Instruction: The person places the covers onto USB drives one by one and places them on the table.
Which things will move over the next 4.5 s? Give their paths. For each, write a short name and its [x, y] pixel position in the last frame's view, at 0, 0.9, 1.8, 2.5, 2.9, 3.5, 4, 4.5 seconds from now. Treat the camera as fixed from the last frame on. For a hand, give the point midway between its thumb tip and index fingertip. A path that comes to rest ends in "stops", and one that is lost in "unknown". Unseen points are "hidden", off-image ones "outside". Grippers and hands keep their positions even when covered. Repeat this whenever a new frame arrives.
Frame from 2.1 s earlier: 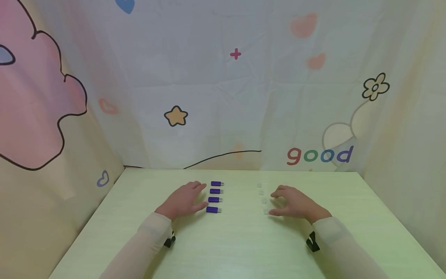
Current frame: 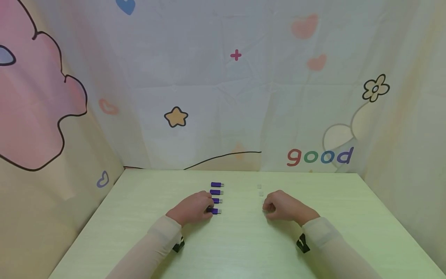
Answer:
purple USB drive: [214, 211] [214, 210] [215, 208] [217, 208] [219, 207] [221, 209] [223, 208] [224, 208]
clear USB cap: [266, 212] [265, 211] [265, 211] [265, 210] [264, 210] [258, 210] [253, 209] [249, 209]
left hand: [213, 209] [212, 208] [213, 206] [217, 206] [219, 206] [220, 207] stops
right hand: [264, 210] [264, 211] [264, 211] [265, 209] [265, 210] [256, 209] [252, 206] [247, 206]

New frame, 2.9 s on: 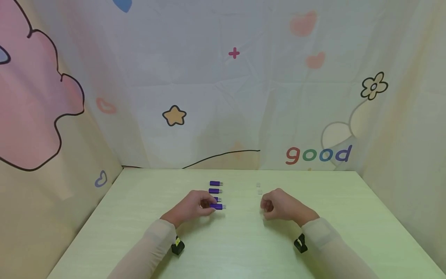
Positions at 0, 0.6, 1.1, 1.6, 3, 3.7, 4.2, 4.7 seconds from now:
purple USB drive: [218, 206] [219, 208] [222, 207] [223, 207] [228, 207] stops
clear USB cap: [263, 208] [256, 208] [252, 208] [248, 207] [240, 208] stops
left hand: [217, 205] [219, 206] [220, 206] [222, 205] [227, 205] stops
right hand: [264, 208] [255, 207] [250, 205] [246, 204] [240, 205] stops

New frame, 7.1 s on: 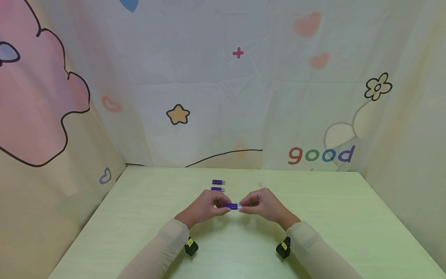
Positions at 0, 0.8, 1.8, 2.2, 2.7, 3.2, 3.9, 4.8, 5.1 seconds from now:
left hand: [232, 205] [232, 205] [234, 204] [234, 205] [234, 206] [235, 206] [235, 206] [225, 193] [222, 193]
right hand: [240, 204] [238, 203] [240, 204] [240, 206] [241, 206] [242, 207] [241, 207] [255, 194] [261, 196]

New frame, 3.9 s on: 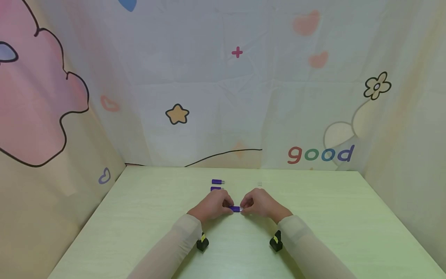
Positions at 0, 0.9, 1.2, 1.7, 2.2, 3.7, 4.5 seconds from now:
left hand: [234, 206] [225, 193] [221, 193] [217, 194] [216, 195] stops
right hand: [241, 206] [255, 194] [260, 195] stops

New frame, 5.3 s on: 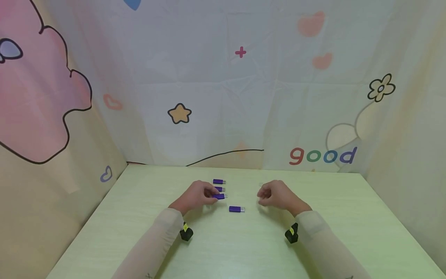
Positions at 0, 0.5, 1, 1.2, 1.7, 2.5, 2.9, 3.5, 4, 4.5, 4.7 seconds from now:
purple USB drive: [220, 197] [223, 197] [226, 197] [226, 197] [228, 198] [231, 199] [232, 198] stops
clear USB cap: [259, 198] [256, 198] [253, 197] [253, 197] [251, 198] [248, 199] [246, 199] stops
left hand: [220, 195] [223, 196] [225, 196] [226, 196] [228, 197] [230, 197] [232, 197] stops
right hand: [258, 197] [255, 196] [252, 195] [252, 194] [250, 195] [247, 195] [245, 196] stops

